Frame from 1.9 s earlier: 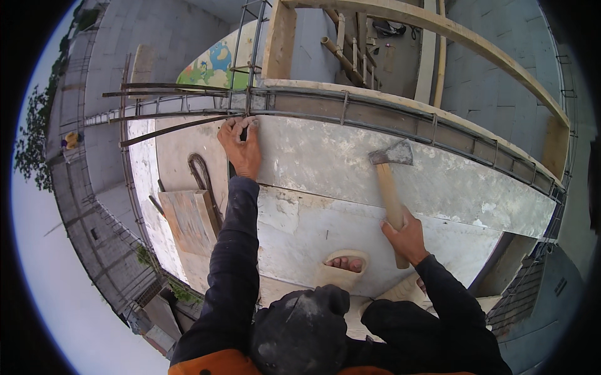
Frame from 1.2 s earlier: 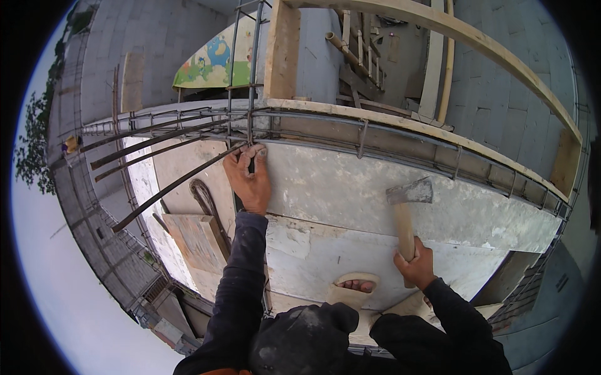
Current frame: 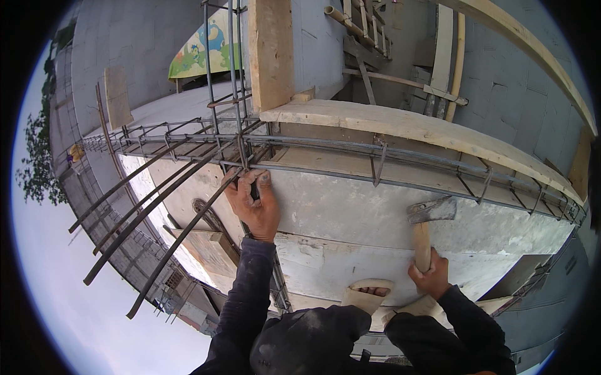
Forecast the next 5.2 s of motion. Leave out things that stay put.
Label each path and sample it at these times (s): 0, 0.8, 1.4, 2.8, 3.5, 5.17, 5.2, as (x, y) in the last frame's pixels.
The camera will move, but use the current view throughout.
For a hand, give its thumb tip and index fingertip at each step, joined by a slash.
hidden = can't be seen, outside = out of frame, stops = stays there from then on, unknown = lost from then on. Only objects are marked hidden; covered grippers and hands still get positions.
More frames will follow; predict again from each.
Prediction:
hatchet with wooden handle: (424, 239) (400, 222) (313, 187) (282, 207) (308, 180) (423, 252) (423, 252)
left hand: (265, 175)/(261, 172) (269, 164)/(263, 158) (273, 161)/(265, 154) (274, 161)/(249, 138) (275, 160)/(250, 135) (263, 142)/(242, 119) (261, 141)/(240, 118)
right hand: (410, 264)/(418, 255) (395, 249)/(407, 227) (340, 220)/(341, 183) (315, 241)/(306, 202) (334, 210)/(333, 173) (450, 221)/(489, 193) (450, 222)/(489, 193)

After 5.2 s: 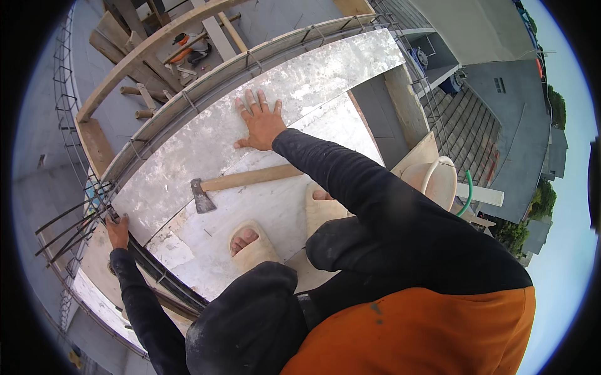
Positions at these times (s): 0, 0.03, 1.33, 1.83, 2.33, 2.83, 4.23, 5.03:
left hand: (125, 213)/(112, 211) (125, 214)/(111, 212) (176, 278)/(173, 282) (125, 248)/(116, 242) (180, 167)/(180, 160) (261, 254)/(243, 232) (265, 255)/(247, 232) (267, 257)/(248, 234)
right hand: (237, 143)/(240, 99) (237, 143)/(239, 99) (289, 144)/(279, 127) (415, 130)/(405, 113) (356, 230)/(358, 234) (280, 182)/(274, 152) (265, 185)/(263, 167) (264, 185)/(263, 168)

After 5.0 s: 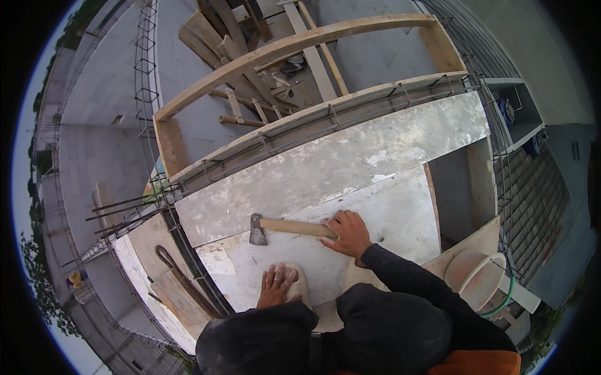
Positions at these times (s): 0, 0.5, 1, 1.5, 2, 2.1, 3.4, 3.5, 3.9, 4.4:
left hand: (301, 297)/(293, 273) (300, 295)/(293, 272) (301, 296)/(294, 272) (309, 288)/(302, 265) (308, 282)/(302, 262) (308, 283)/(303, 263) (308, 288)/(301, 263) (305, 291)/(298, 266) stops
right hand: (322, 239)/(326, 224) (323, 239)/(326, 222) (324, 237)/(326, 220) (332, 232)/(332, 215) (344, 228)/(342, 210) (349, 228)/(347, 209) (357, 231)/(356, 213) (355, 233)/(355, 216) (350, 233)/(354, 215) (346, 200)/(347, 170)

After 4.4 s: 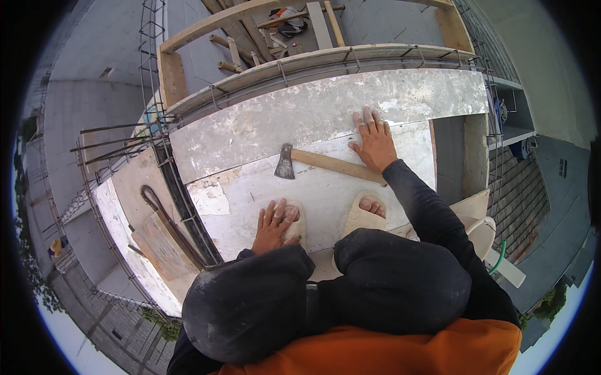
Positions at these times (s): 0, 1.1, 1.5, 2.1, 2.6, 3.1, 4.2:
left hand: (297, 239)/(293, 210) (237, 157)/(236, 143) (245, 147)/(244, 144) (268, 121)/(263, 95) (276, 116)/(264, 96) (274, 116)/(264, 96) (264, 120)/(255, 98)
right hand: (350, 143)/(355, 114) (363, 133)/(364, 116) (366, 132)/(364, 115) (330, 116)/(329, 86) (318, 112)/(323, 81) (317, 114)/(321, 82) (345, 127)/(363, 87)

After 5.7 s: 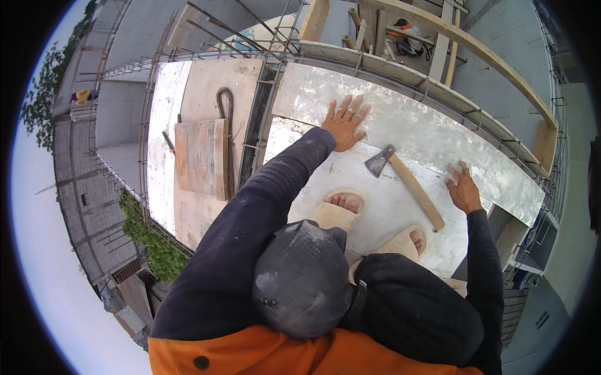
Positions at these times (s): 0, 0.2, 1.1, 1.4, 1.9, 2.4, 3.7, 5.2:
left hand: (364, 134)/(367, 107) (363, 133)/(365, 105) (353, 144)/(363, 104) (337, 124)/(343, 108) (329, 168)/(328, 159) (320, 160)/(318, 155) (319, 156)/(320, 149) (330, 157)/(326, 151)
right hand: (448, 183)/(451, 166) (443, 188)/(450, 164) (428, 205)/(437, 191) (422, 212)/(434, 201) (421, 213)/(433, 201) (412, 216)/(425, 207) (448, 161)/(474, 139) (438, 169)/(460, 144)

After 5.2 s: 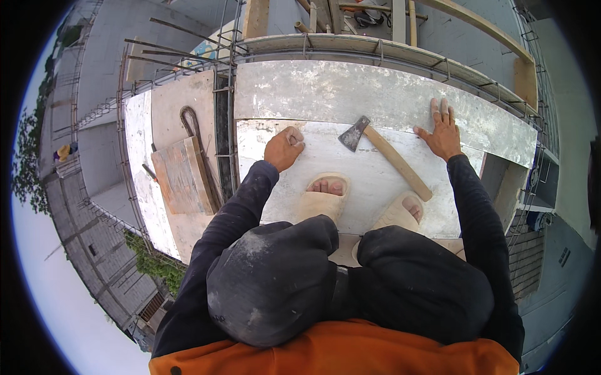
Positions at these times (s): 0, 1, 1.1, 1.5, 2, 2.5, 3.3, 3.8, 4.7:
hatchet with wooden handle: (389, 154) (389, 154) (389, 154) (389, 154) (389, 154) (381, 148) (389, 148) (389, 148) (405, 122)
left hand: (302, 145)/(297, 140) (294, 142)/(294, 140) (293, 142)/(293, 140) (285, 142)/(289, 138) (280, 141)/(287, 137) (266, 118)/(274, 115) (274, 118)/(278, 117) (339, 190)/(336, 183) (343, 187)/(343, 181)
right hand: (417, 130)/(434, 99) (420, 143)/(433, 116) (419, 142)/(433, 115) (415, 139)/(429, 113) (409, 158)/(421, 136) (394, 175)/(408, 167) (408, 177)/(419, 167) (411, 178)/(423, 167) (412, 153)/(410, 170)

